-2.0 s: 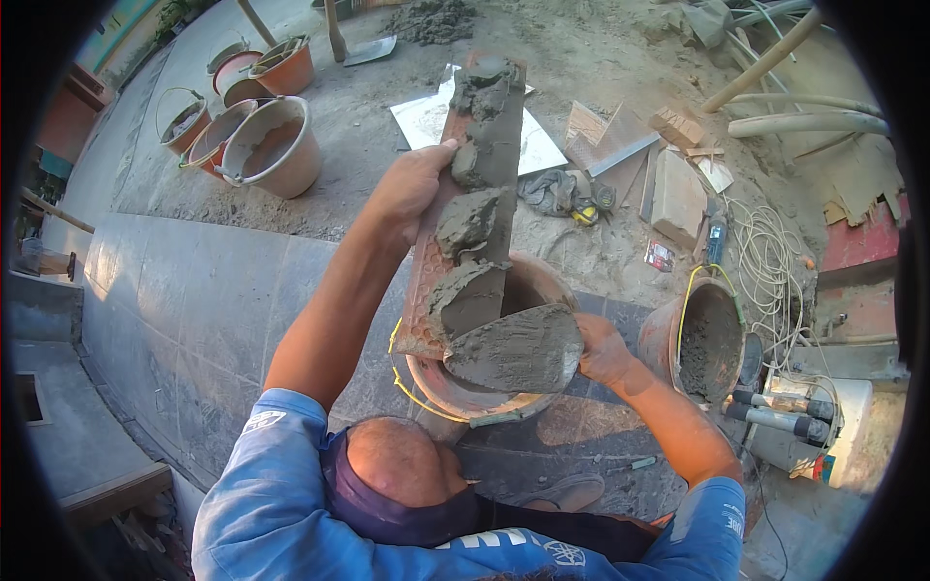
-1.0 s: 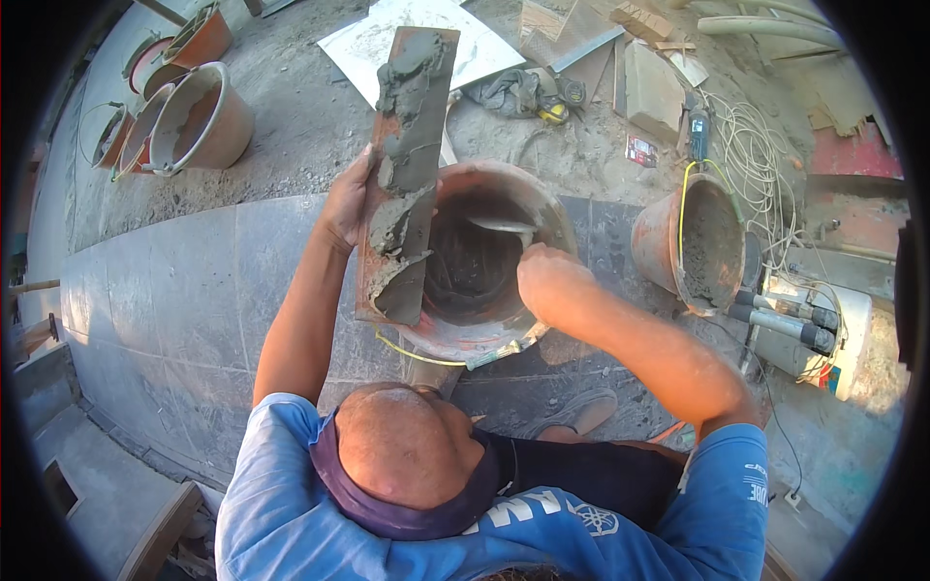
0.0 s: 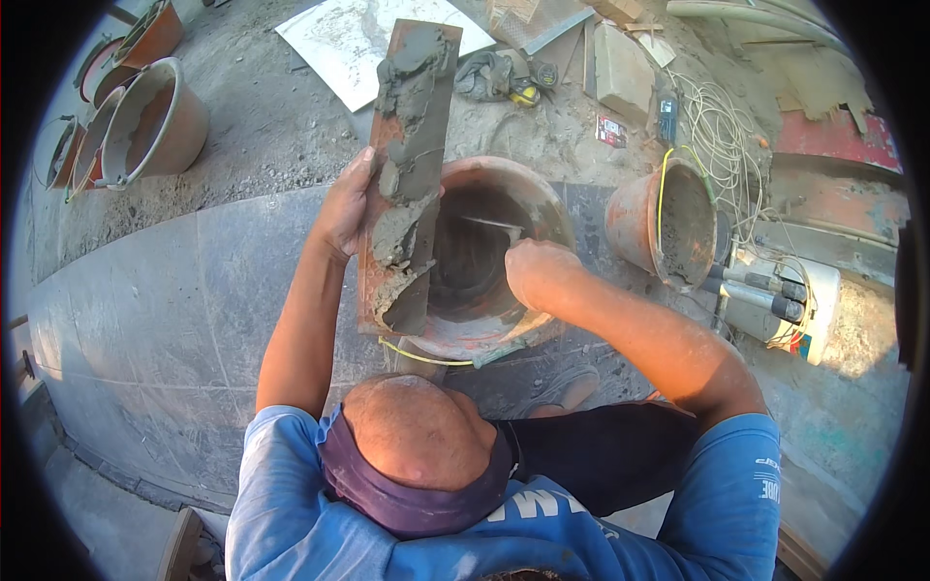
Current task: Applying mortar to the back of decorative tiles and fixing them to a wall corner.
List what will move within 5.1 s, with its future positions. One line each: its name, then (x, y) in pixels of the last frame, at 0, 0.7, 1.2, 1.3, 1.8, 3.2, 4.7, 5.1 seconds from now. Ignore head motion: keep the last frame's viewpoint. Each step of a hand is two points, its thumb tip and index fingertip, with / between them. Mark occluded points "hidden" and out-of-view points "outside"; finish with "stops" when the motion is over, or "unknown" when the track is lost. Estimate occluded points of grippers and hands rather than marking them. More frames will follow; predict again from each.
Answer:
long narrow tile with mortar backing: (407, 174) (418, 169) (415, 181) (415, 184) (428, 175) (459, 148) (644, 147) (661, 180)
wooden-handled trowel: (497, 228) (507, 241) (507, 251) (504, 264) (514, 257) (635, 262) (657, 270) (715, 159)
left hand: (374, 148)/(414, 148) (388, 147)/(424, 150) (387, 157)/(421, 158) (386, 156)/(420, 157) (396, 150)/(433, 154) (425, 104)/(468, 109) (609, 50)/(633, 65) (642, 77)/(654, 94)
right hand: (523, 294)/(525, 288) (532, 313)/(532, 305) (527, 317)/(525, 306) (529, 331)/(524, 321) (535, 318)/(533, 309) (637, 330)/(637, 306) (731, 306)/(735, 291) (778, 231)/(770, 229)

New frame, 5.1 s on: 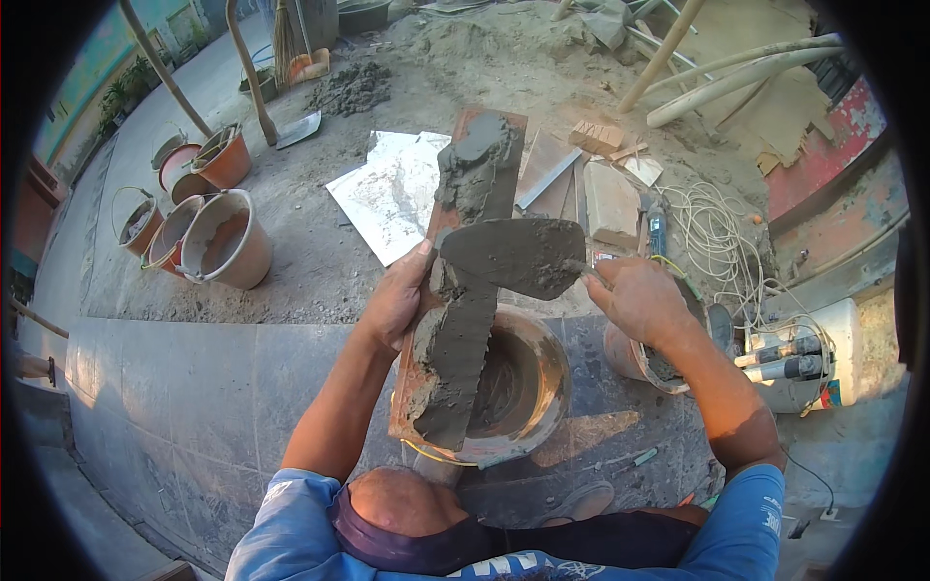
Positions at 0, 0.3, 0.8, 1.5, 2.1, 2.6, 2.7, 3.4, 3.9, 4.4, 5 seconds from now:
long narrow tile with mortar backing: (462, 279) (470, 277) (466, 271) (452, 277) (436, 281) (372, 251) (371, 249) (346, 246) (332, 275) (372, 292) (392, 281)
wooden-handled trowel: (526, 257) (560, 187) (551, 149) (586, 245) (582, 139) (463, 348) (461, 344) (469, 363) (447, 391) (457, 328) (452, 258)
left hand: (425, 241)/(458, 240) (435, 250)/(467, 247) (431, 257)/(467, 256) (403, 267)/(458, 268) (382, 273)/(445, 276) (333, 241)/(387, 221) (333, 240)/(379, 217) (302, 236)/(340, 209) (286, 255)/(329, 233) (331, 260)/(375, 248) (353, 256)/(400, 251)
right hand: (591, 281)/(608, 284) (613, 225)/(626, 234) (607, 195)/(617, 218) (623, 268)/(634, 275) (618, 182)/(634, 195) (508, 384)/(527, 393) (506, 382)/(524, 385) (517, 398)/(536, 398) (499, 428)/(522, 418) (521, 344)/(534, 339) (516, 257)/(531, 248)

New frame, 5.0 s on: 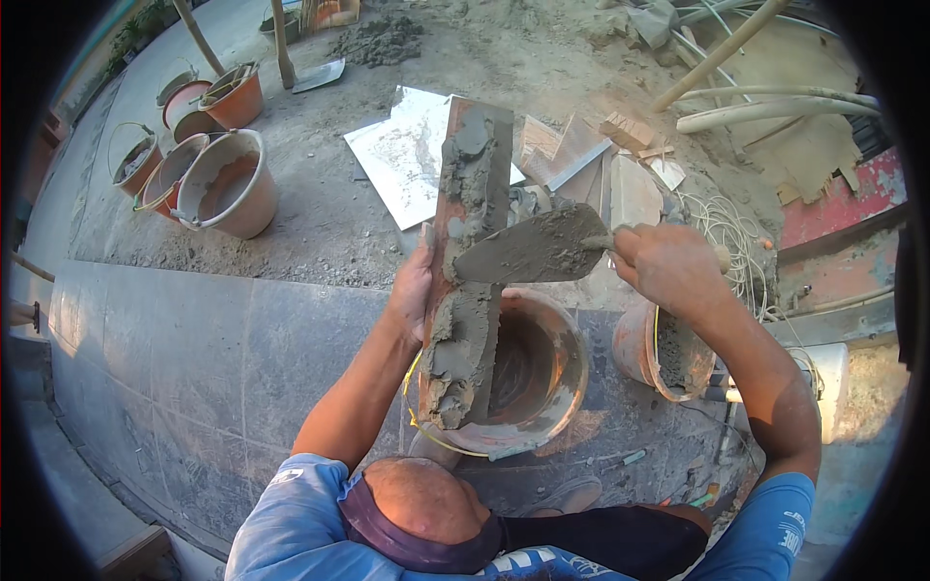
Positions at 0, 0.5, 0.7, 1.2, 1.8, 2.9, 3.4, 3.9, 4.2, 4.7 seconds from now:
long narrow tile with mortar backing: (466, 261) (483, 262) (487, 260) (500, 254) (519, 270) (465, 241) (469, 240) (457, 251) (445, 229) (708, 323)
wooden-handled trowel: (543, 247) (571, 185) (579, 175) (602, 144) (623, 176) (548, 291) (546, 241) (495, 243) (578, 365) (679, 441)
left hand: (423, 224)/(477, 226) (441, 231)/(498, 234) (447, 231)/(500, 234) (464, 239)/(495, 227) (456, 305)/(504, 271) (405, 216)/(467, 226) (419, 206)/(479, 202) (425, 219)/(470, 216) (412, 188)/(456, 178) (744, 292)/(733, 277)
right hand: (619, 260)/(636, 254) (644, 210)/(661, 208) (651, 202)/(669, 202) (668, 176)/(685, 179) (685, 195)/(700, 194) (616, 316)/(623, 313) (582, 305)/(582, 327) (544, 299)/(546, 323) (604, 397)/(611, 398) (688, 457)/(683, 446)

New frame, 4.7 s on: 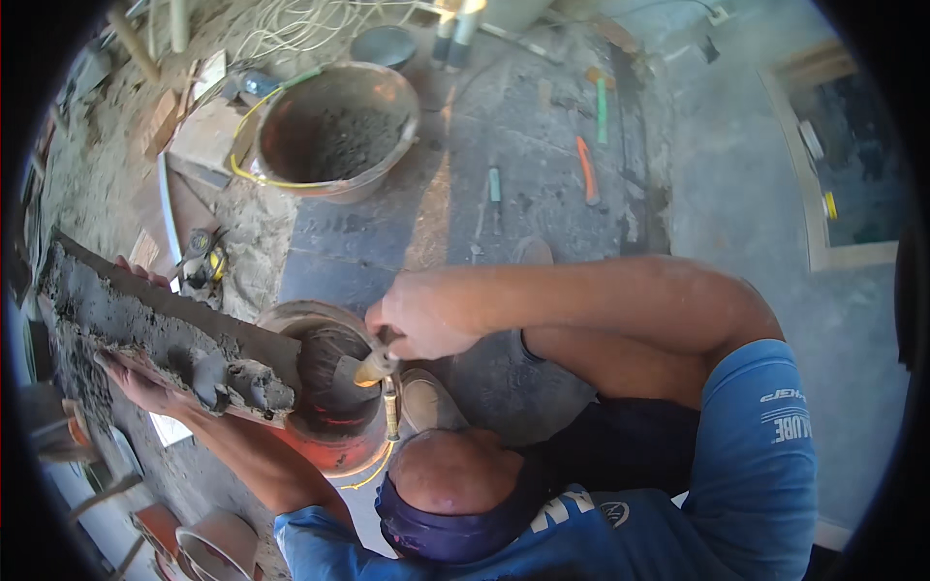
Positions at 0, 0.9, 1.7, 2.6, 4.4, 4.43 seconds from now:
long narrow tile with mortar backing: (171, 331) (700, 147) (687, 220) (690, 221) (687, 229) (687, 230)
left hand: (98, 351)/(116, 275) (705, 120)/(699, 120) (688, 202)/(682, 196) (697, 205)/(688, 198) (696, 222)/(685, 205) (696, 223)/(686, 204)
right hand: (409, 341)/(396, 324) (686, 249)/(680, 242) (689, 267)/(682, 266) stops

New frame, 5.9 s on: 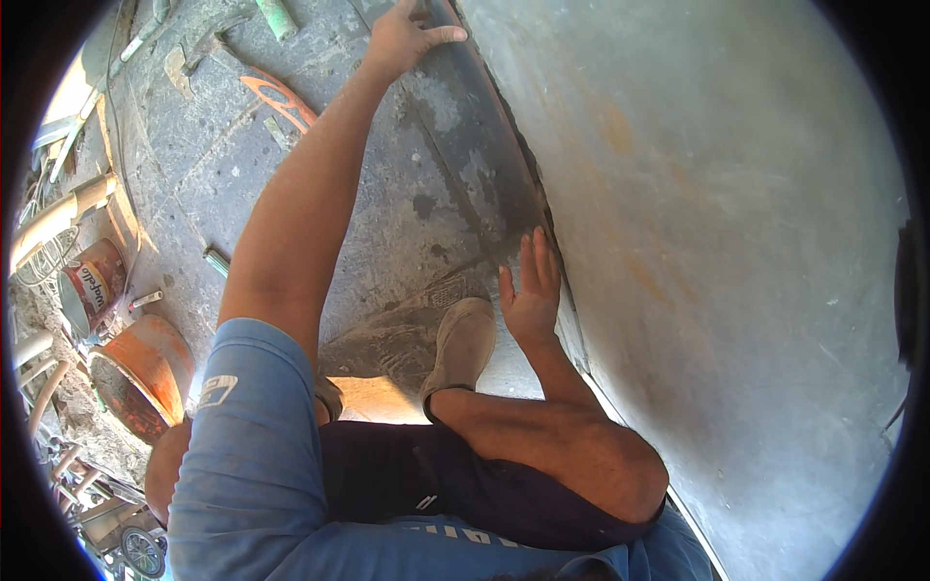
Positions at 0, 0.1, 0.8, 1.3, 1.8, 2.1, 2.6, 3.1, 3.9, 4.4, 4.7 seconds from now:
long narrow tile with mortar backing: (491, 134) (492, 134) (506, 140) (494, 139) (487, 133) (482, 130) (428, 12) stops
rubber mallet with green handle: (275, 15) (275, 15) (275, 15) (275, 15) (275, 15) (275, 15) (275, 15) (275, 15) outside (205, 82) (259, 115)
left hand: (466, 35)/outside (465, 38)/outside (495, 58)/outside (473, 63)/(429, 3) (476, 134)/(436, 61) (447, 135)/(418, 65) (174, 207)/(165, 191) (177, 291)/(167, 295) unknown
right hand: (506, 269)/(527, 237) (505, 271)/(527, 239) (504, 275)/(527, 238) (478, 277)/(521, 235) (437, 268)/(459, 218) (406, 261)/(429, 211) (221, 192)/(222, 145) (177, 251)/(174, 210) unknown

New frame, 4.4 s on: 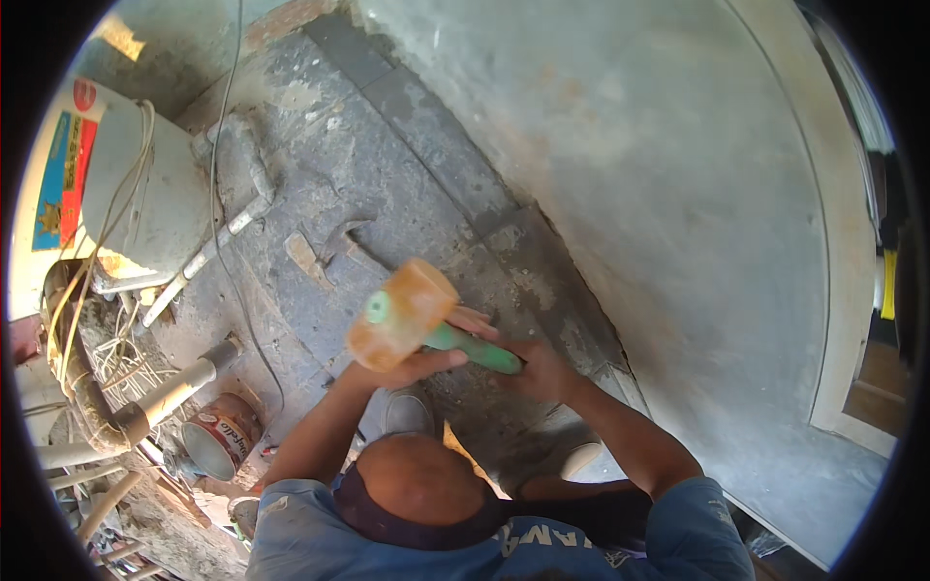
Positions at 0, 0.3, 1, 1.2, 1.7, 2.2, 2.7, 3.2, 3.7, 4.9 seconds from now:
long narrow tile with mortar backing: (574, 283) (574, 283) (588, 283) (594, 288) (595, 282) (592, 282) (592, 280) (590, 278) (584, 280) (572, 284)
rubber mallet with green handle: (429, 328) (504, 366) (544, 371) (550, 369) (577, 348) (559, 356) (580, 342) (590, 331) (568, 352) (568, 352)
left hand: (469, 372)/(485, 332) (448, 377)/(471, 356) (578, 254)/(559, 201) (588, 255)/(566, 204) (586, 246)/(569, 199) (586, 250)/(568, 199) (596, 248)/(561, 199) (593, 246)/(559, 199) (587, 235)/(557, 194) (546, 214)/(535, 205)
right hand: (494, 383)/(490, 353) (467, 401)/(472, 394) (575, 378)/(577, 363) (580, 377)/(583, 360) (590, 362)/(598, 350) (574, 366)/(583, 353) (591, 355)/(600, 342) (595, 349)/(605, 338) (590, 351)/(608, 338) (621, 340)/(623, 341)

